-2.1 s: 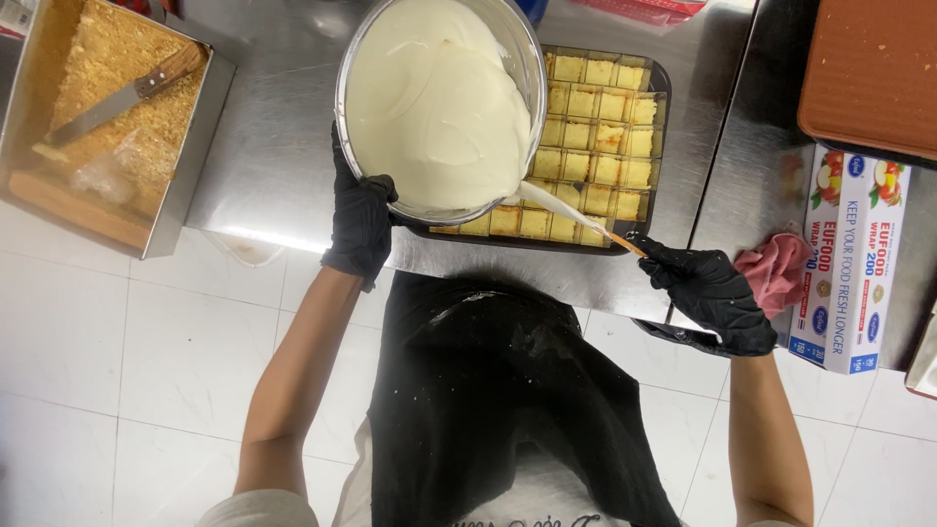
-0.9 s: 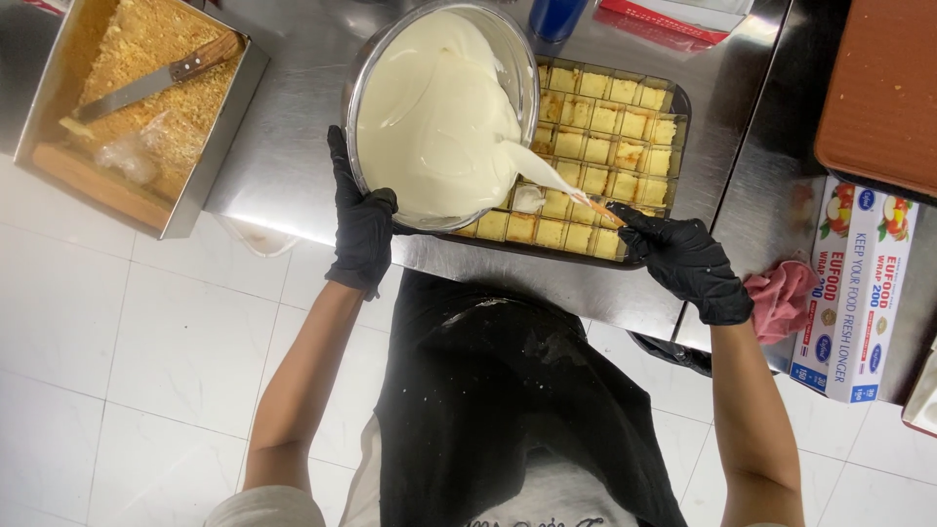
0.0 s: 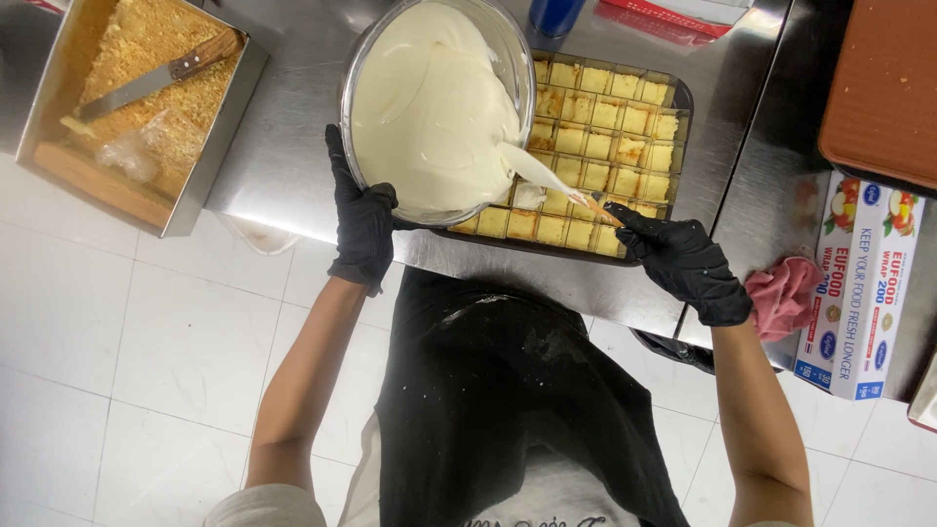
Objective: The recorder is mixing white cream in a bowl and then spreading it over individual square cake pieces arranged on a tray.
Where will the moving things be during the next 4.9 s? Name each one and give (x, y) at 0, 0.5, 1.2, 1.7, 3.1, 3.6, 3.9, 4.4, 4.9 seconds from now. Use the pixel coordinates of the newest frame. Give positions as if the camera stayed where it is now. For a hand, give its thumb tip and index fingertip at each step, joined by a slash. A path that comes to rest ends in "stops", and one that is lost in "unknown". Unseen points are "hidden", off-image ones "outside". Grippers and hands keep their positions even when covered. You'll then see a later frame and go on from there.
steel mixing bowl of white cream: (438, 110) (434, 110) (431, 109) (423, 108) (430, 138) (430, 138) (431, 137) (429, 136) (414, 131)
spatula with orange handle: (564, 187) (562, 199) (562, 216) (553, 214) (555, 222) (555, 207) (557, 227) (557, 228) (552, 233)
left hand: (386, 204)/(335, 127) (386, 201)/(334, 128) (385, 201)/(334, 131) (380, 200)/(326, 133) (385, 233)/(329, 161) (387, 236)/(332, 161) (388, 233)/(333, 162) (386, 233)/(332, 161) (376, 229)/(319, 162)
right hand: (629, 240)/(612, 206) (643, 262)/(620, 223) (637, 267)/(623, 238) (614, 262)/(599, 228) (637, 276)/(618, 261) (634, 269)/(620, 255) (644, 288)/(624, 269) (634, 282)/(623, 264) (636, 287)/(618, 271)

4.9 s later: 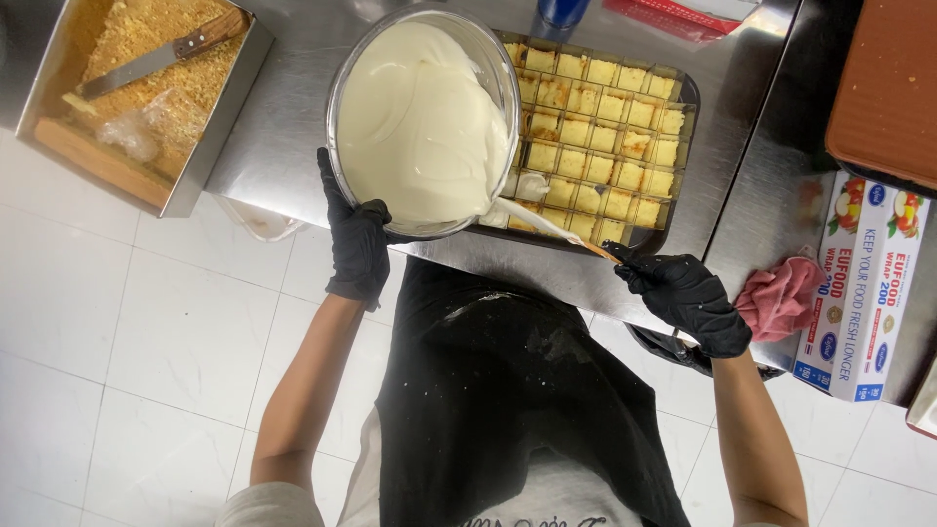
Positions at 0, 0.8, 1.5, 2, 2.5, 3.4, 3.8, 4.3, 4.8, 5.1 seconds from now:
steel mixing bowl of white cream: (423, 122) (388, 134) (389, 134) (389, 133) (390, 130) (390, 128) (384, 127) (368, 138) (357, 145) (372, 151)
spatula with orange handle: (556, 230) (507, 185) (519, 190) (523, 216) (517, 190) (517, 202) (530, 212) (524, 219) (544, 211) (542, 186)
left hand: (381, 219)/(326, 149) (359, 230)/(293, 166) (361, 229)/(297, 169) (362, 230)/(297, 166) (362, 228)/(298, 165) (362, 225)/(297, 161) (357, 222)/(294, 165) (343, 229)/(297, 171) (336, 229)/(322, 193) (345, 226)/(344, 210)
right hand: (639, 286)/(622, 270) (576, 226)/(555, 191) (593, 234)/(572, 201) (602, 256)/(581, 227) (585, 235)/(569, 204) (599, 244)/(576, 216) (609, 255)/(586, 222) (595, 255)/(572, 224) (633, 259)/(616, 235) (627, 213)/(611, 193)

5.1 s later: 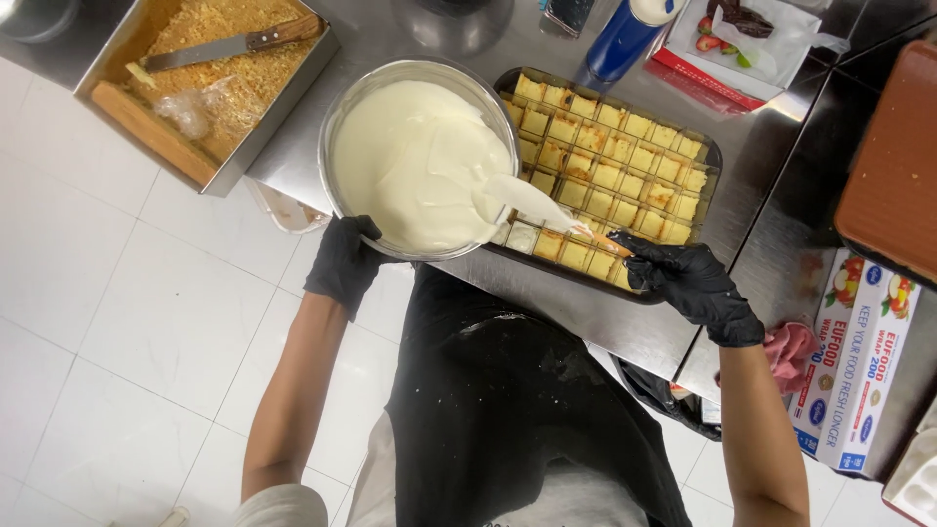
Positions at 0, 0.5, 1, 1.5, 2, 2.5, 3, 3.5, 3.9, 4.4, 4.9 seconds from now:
steel mixing bowl of white cream: (419, 161) (408, 152) (427, 98) (420, 94) (404, 93) (381, 75) (380, 100) (397, 111) stops
spatula with orange handle: (567, 222) (592, 175) (579, 209) (498, 201) (600, 177) (494, 169) (430, 153) stops
clear square cake cup: (498, 233) (498, 233) (498, 233) (498, 233) (498, 233) (498, 233) (498, 233) (498, 233) (463, 248) (402, 242) (407, 237)
left hand: (375, 227)/(376, 211) (376, 218)/(374, 219) (412, 177)/(420, 170) (409, 177)/(390, 147) (391, 179)/(372, 135) (381, 172)/(350, 127) (371, 191)/(380, 166) (500, 275)/(474, 233) (472, 265)/(447, 234) (420, 256)/(393, 230) (422, 255)/(399, 225)
right hand: (642, 262)/(628, 241) (680, 232)/(653, 195) (616, 278)/(620, 243) (587, 262)/(559, 222) (667, 221)/(695, 249) (599, 209)/(573, 184) (580, 242)/(562, 226) (571, 380)/(570, 372) (587, 370)/(576, 361) (582, 360)/(577, 347) (572, 345)/(564, 332)

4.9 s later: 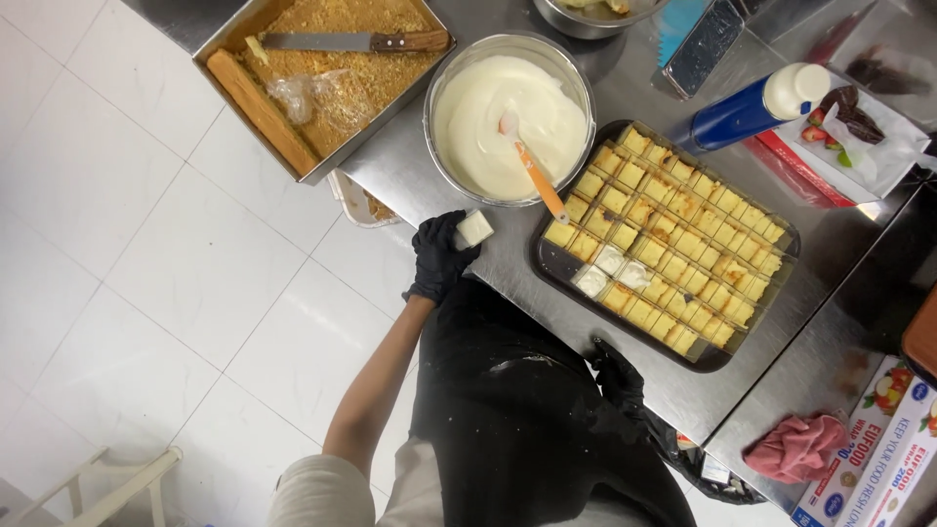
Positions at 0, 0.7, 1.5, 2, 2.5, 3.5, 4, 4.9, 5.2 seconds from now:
clear square cake cup: (473, 230) (466, 193) stops
clear square cake cup: (591, 281) (591, 281) (503, 238) (488, 240) (492, 236) (448, 232) (438, 173) stops
left hand: (477, 250)/(462, 217) (555, 312)/(549, 268) (506, 257)/(486, 223) (495, 255)/(479, 222) (500, 252)/(477, 223) (456, 259)/(442, 218) (481, 254)/(476, 224) (586, 283)/(617, 244) (589, 290)/(605, 253)
right hand: (603, 366)/(597, 352) (616, 346)/(607, 339) (610, 346)/(607, 337) (612, 343)/(607, 334) (610, 347)/(604, 338) (601, 352)/(605, 339) (603, 347)/(605, 334) (603, 337)/(597, 327) (606, 333)/(598, 326)

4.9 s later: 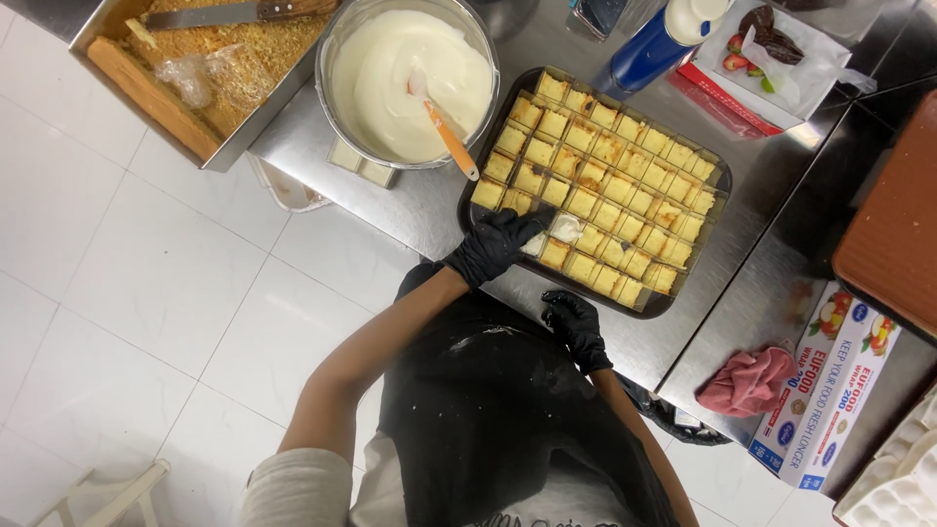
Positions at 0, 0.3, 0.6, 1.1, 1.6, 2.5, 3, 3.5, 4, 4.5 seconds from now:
clear square cake cup: (534, 242) (528, 246) (419, 229) (412, 223) (411, 224) (427, 233) (406, 203) stops
clear square cake cup: (567, 228) (567, 228) (567, 228) (567, 228) (567, 228) (567, 228) (567, 228) (564, 231) (561, 231) (477, 244)
left hand: (523, 256)/(545, 214) (523, 263)/(532, 224) (440, 242)/(407, 206) (429, 236)/(384, 197) (424, 234)/(395, 208) (437, 266)/(427, 216) (440, 248)/(390, 213) (548, 230)/(546, 227) (542, 237)/(541, 231) (480, 270)/(456, 227)
right hand: (550, 307)/(543, 298) (552, 303)/(545, 297) (555, 304)/(547, 299) (550, 314)/(544, 311) (558, 322)/(554, 315) (552, 321)/(549, 306) (554, 315)/(548, 301) (546, 314)/(542, 299) (546, 310)/(545, 295) (555, 309)/(550, 295)

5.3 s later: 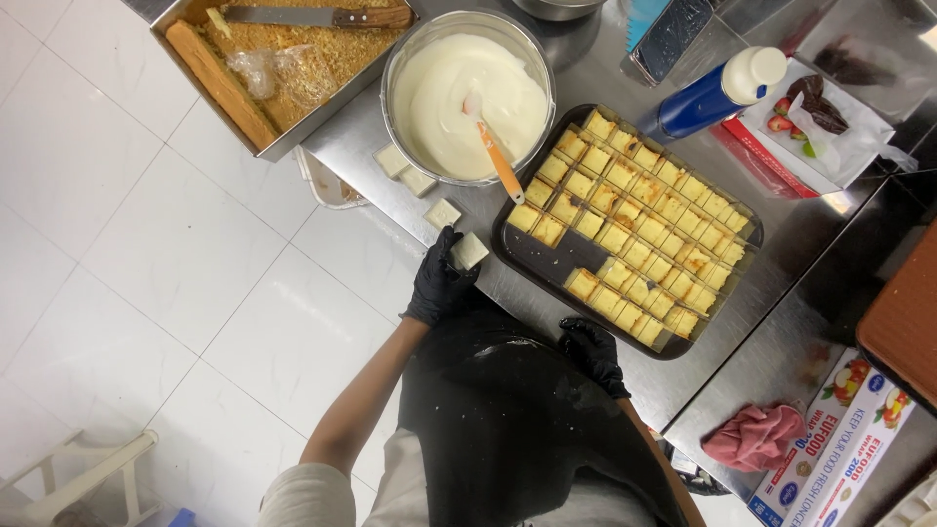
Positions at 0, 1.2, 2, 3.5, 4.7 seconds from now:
steel mixing bowl of white cream: (468, 98) (468, 98) (468, 98) (437, 79) (436, 42)
spatula with orange handle: (493, 149) (493, 149) (493, 149) (462, 88) (521, 21)
clear square cake cup: (468, 252) (463, 255) (454, 224) stops
left hand: (476, 268)/(448, 224) (468, 272)/(442, 224) (455, 245)/(405, 199) (406, 128)/(413, 113) (409, 96)/(417, 78)
right hand: (568, 337)/(563, 323) (561, 339)/(559, 324) (554, 225)/(547, 220) (483, 137)/(485, 115) (561, 40)/(572, 48)

